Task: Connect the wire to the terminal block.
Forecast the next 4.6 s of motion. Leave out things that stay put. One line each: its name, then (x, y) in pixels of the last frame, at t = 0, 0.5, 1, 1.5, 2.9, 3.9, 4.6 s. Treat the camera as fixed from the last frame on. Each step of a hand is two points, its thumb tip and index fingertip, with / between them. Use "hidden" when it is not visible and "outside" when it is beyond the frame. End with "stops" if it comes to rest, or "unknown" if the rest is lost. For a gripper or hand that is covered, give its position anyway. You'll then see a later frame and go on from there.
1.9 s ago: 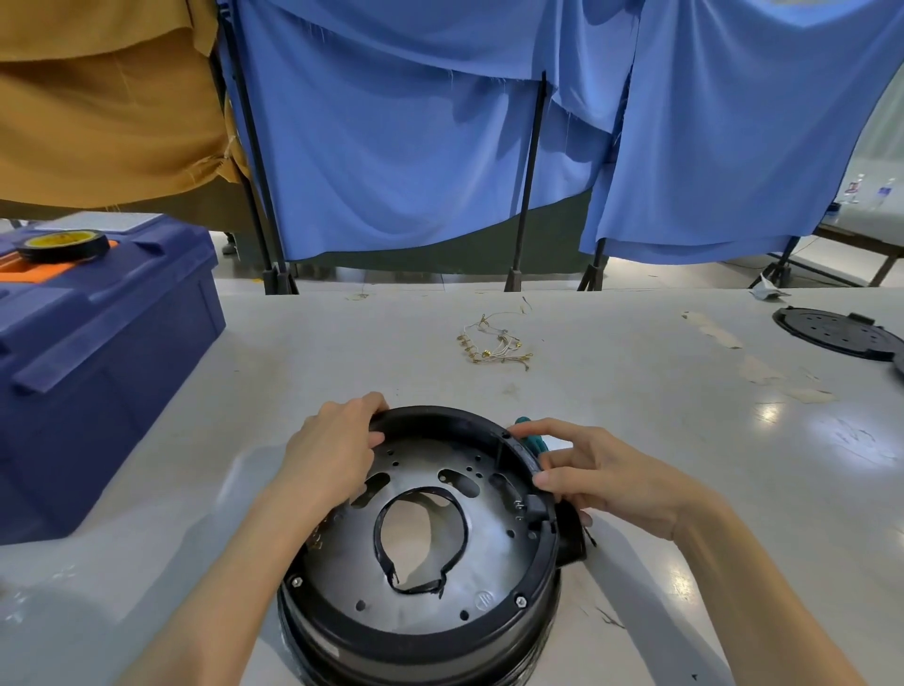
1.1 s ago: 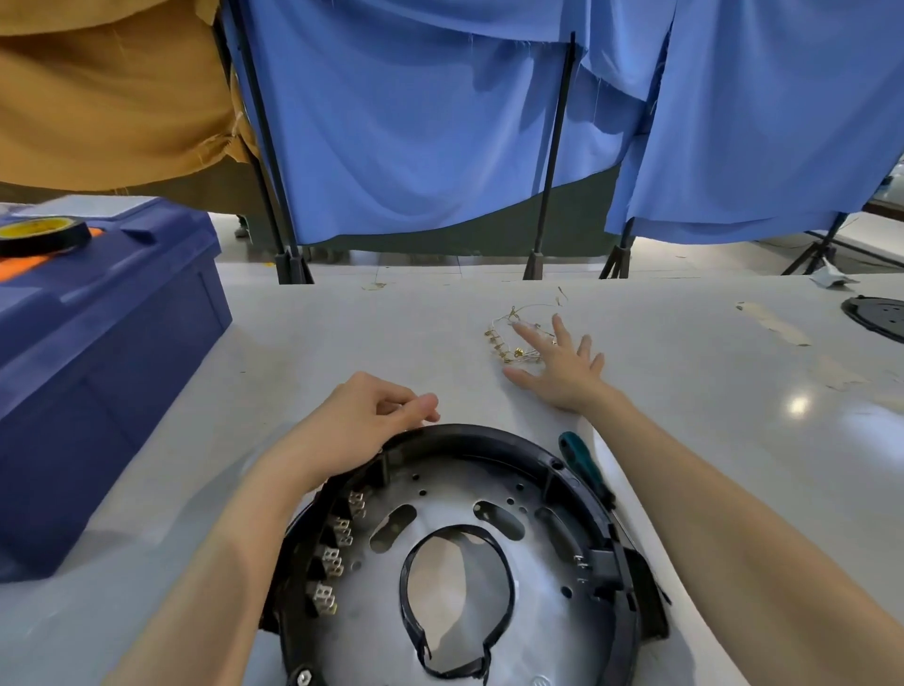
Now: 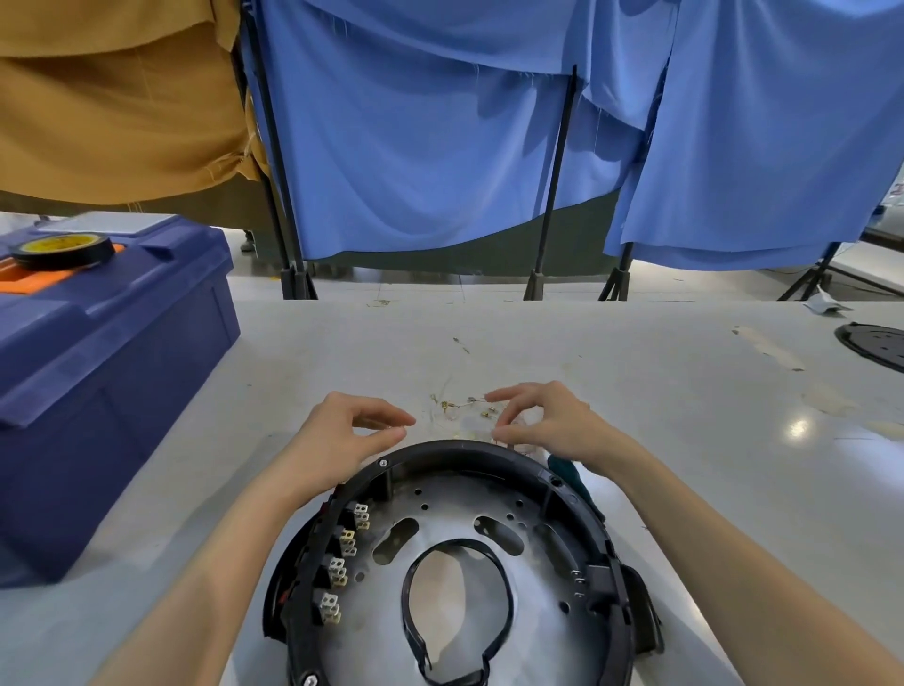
round black plastic ring housing with metal plate: (458, 594) (458, 594) (458, 594) (458, 594) (457, 619) stops
white wire harness with brass connectors: (463, 407) (461, 379) (426, 431) (439, 451) (389, 522) (384, 529) (376, 528)
left hand: (404, 430)/(416, 427) (438, 365)/(445, 386) (405, 394)/(416, 425) (437, 442)/(446, 466) (368, 466)/(386, 477) (367, 465)/(383, 488) (369, 465)/(383, 493)
right hand: (490, 433)/(498, 440) (495, 387)/(494, 395) (530, 357)/(513, 362) (460, 441)/(455, 429) (382, 549)/(386, 543) (380, 548)/(387, 537) (374, 546)/(384, 527)

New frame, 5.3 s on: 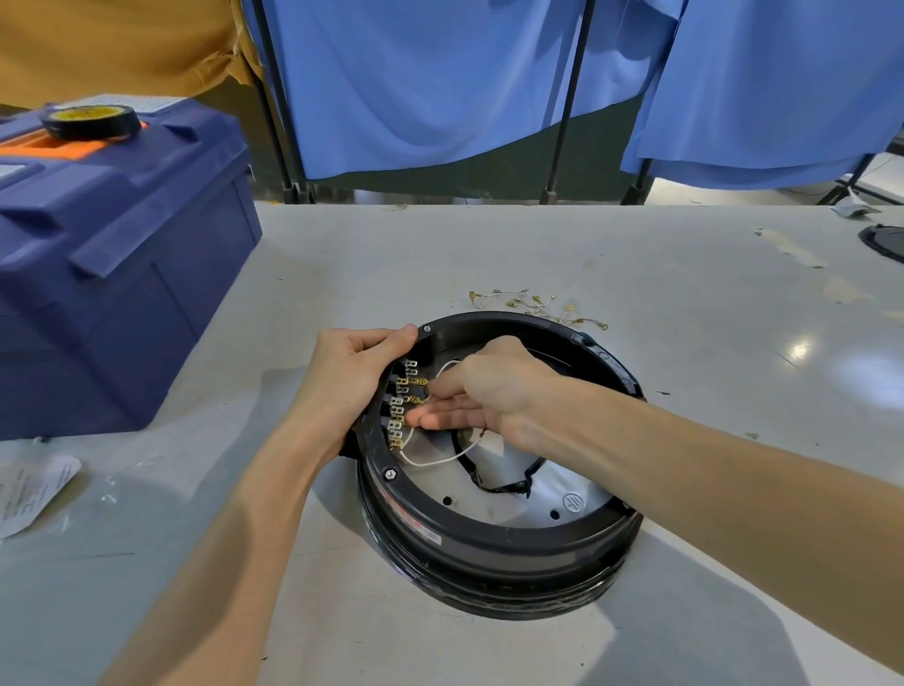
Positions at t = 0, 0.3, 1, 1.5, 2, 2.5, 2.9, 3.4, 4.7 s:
left hand: (416, 323)/(434, 342) (416, 321)/(433, 344) (418, 329)/(393, 373) (413, 340)/(401, 375) (415, 337)/(383, 387) (417, 339)/(350, 407) (414, 336)/(373, 406) (414, 336)/(374, 406) (408, 359)/(351, 409)
right hand: (430, 399)/(437, 377) (426, 394)/(426, 381) (426, 395)/(428, 387) (419, 394)/(421, 382) (416, 411)/(415, 420) (427, 410)/(419, 422) (424, 410)/(418, 423) (418, 406)/(415, 410) (408, 433)/(419, 445)

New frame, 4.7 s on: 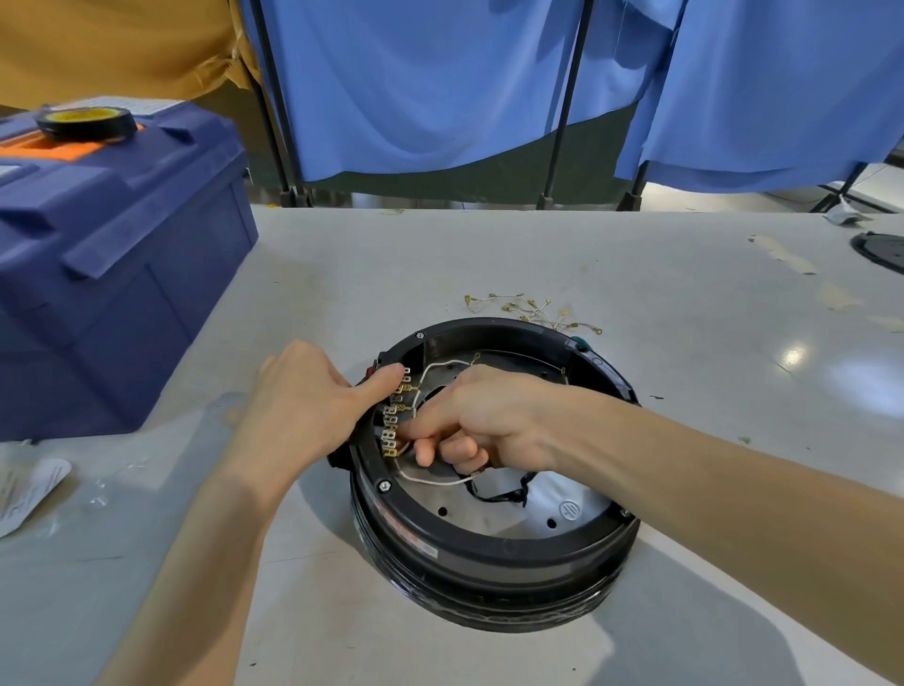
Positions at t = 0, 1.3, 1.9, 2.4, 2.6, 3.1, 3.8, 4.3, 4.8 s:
left hand: (403, 362)/(345, 412) (400, 353)/(369, 421) (394, 351)/(348, 426) (396, 353)/(346, 409) (394, 350)/(367, 403) (396, 347)/(365, 409) (397, 345)/(371, 401) (398, 348)/(376, 414) (404, 347)/(374, 418)
right hand: (402, 437)/(412, 448) (405, 428)/(403, 439) (415, 434)/(418, 434) (407, 427)/(405, 440) (403, 428)/(406, 437) (410, 430)/(414, 443) (409, 428)/(409, 440) (406, 430)/(408, 436) (400, 445)/(404, 467)

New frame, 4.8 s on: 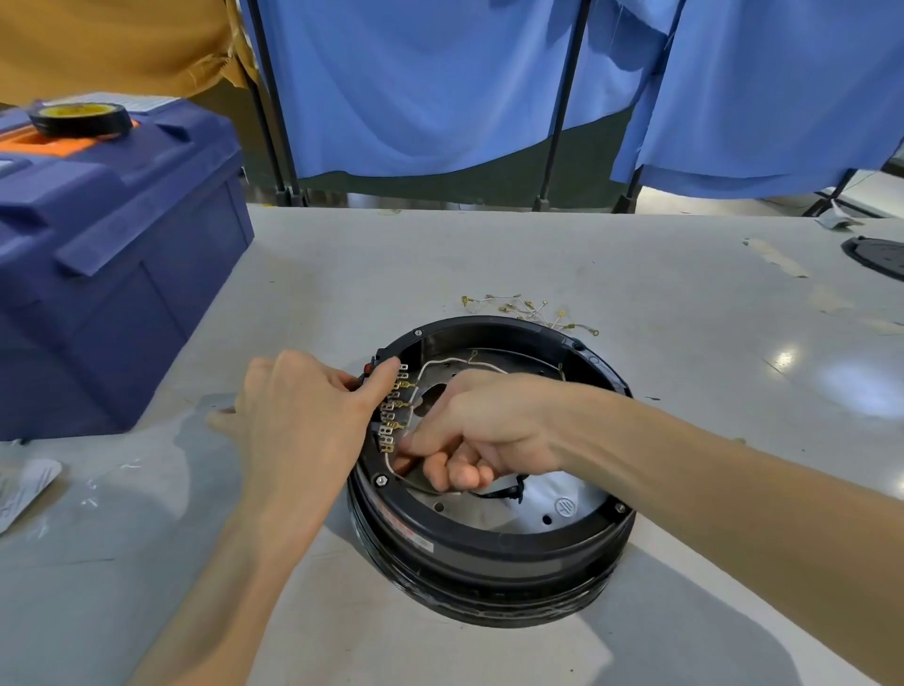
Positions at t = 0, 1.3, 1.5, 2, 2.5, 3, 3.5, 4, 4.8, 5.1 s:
white wire harness with brass connectors: (418, 379) (418, 383) (419, 382) (418, 381) (418, 383) (420, 381) (445, 360) (436, 364) (461, 373) (459, 376)
left hand: (401, 346)/(371, 418) (384, 388)/(361, 451) (382, 386)/(363, 446) (383, 382)/(366, 446) (380, 387)/(366, 455) (392, 390)/(366, 463) (481, 366)/(482, 355) (571, 403)/(560, 400) (560, 376)/(549, 365) (560, 364)/(553, 361)
right hand: (397, 445)/(401, 467) (408, 447)/(410, 468) (394, 443)/(413, 456) (414, 452)/(419, 467) (409, 453)/(415, 458) (410, 442)/(410, 457) (558, 292)/(555, 304) (559, 302)/(552, 314) (548, 345)/(547, 336) (561, 341)/(568, 330)

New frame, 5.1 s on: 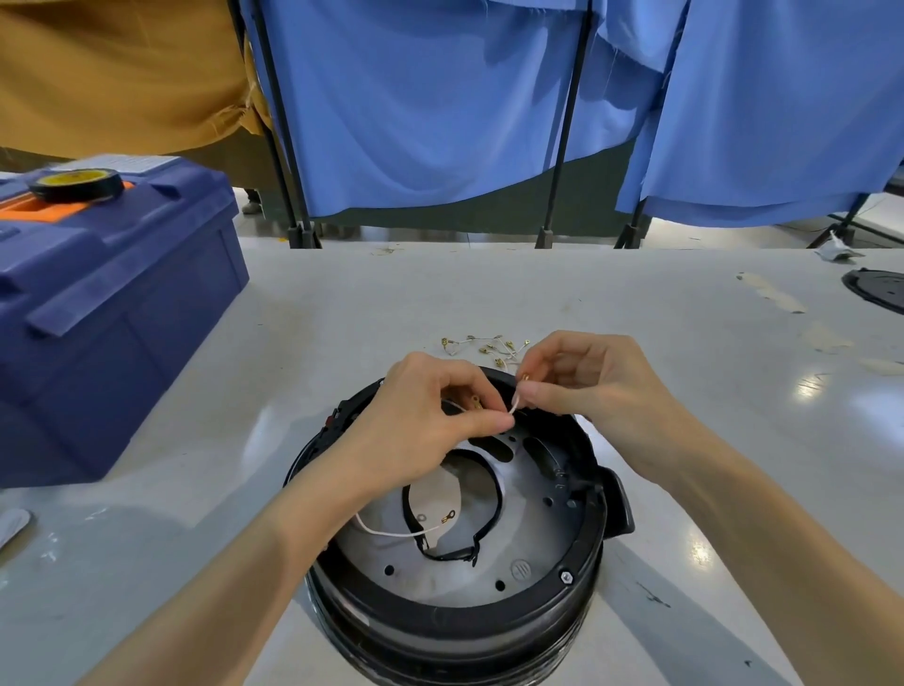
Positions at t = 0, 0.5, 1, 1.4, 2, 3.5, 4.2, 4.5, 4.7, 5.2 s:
white wire harness with brass connectors: (410, 431) (411, 427) (402, 431) (394, 421) (396, 421) (385, 439) stops
white wire harness with brass connectors: (479, 345) (479, 345) (479, 345) (479, 345) (479, 345) (479, 345) (518, 354) (505, 321) (485, 310) (457, 347)
left hand: (513, 419)/(505, 416) (541, 421)/(515, 400) (524, 437)/(530, 443) (547, 468)/(551, 471) (554, 469)/(555, 475) (410, 384)/(421, 370) (416, 376)/(414, 358) (426, 345)/(411, 295) (460, 327)/(443, 268) (463, 349)/(471, 361)
right hand: (517, 394)/(521, 385) (526, 398)/(539, 391) (539, 400)/(533, 400) (540, 404)/(523, 392) (541, 404)/(525, 392) (511, 368)/(525, 376) (545, 340)/(548, 353) (584, 286)/(578, 300) (572, 261)/(569, 274) (488, 307)/(492, 264)

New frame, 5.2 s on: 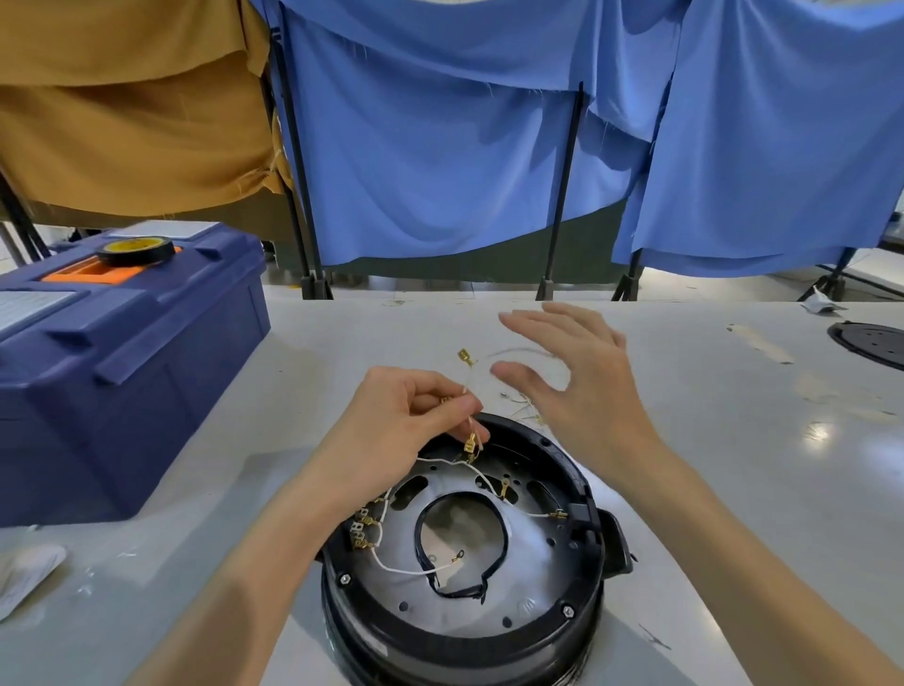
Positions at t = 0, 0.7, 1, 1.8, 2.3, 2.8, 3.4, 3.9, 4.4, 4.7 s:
white wire harness with brass connectors: (468, 396) (419, 499) (413, 506) (411, 497) (407, 497) (409, 502) (414, 505) (411, 501) (406, 506) (406, 513)
left hand: (473, 398)/(480, 409) (387, 444)/(388, 436) (382, 441)/(385, 438) (381, 442)/(387, 439) (383, 436)/(366, 443) (381, 436)/(366, 478) (383, 442)/(359, 490) (382, 432)/(369, 458) (358, 454)/(349, 480) (358, 456)/(353, 476)
right hand: (495, 362)/(498, 324) (414, 464)/(421, 478) (410, 475)/(402, 489) (391, 453)/(404, 462) (399, 454)/(403, 468) (402, 470)/(403, 458) (399, 447)/(404, 441) (413, 448)/(410, 440) (396, 506)/(390, 495) (388, 502)/(391, 503)

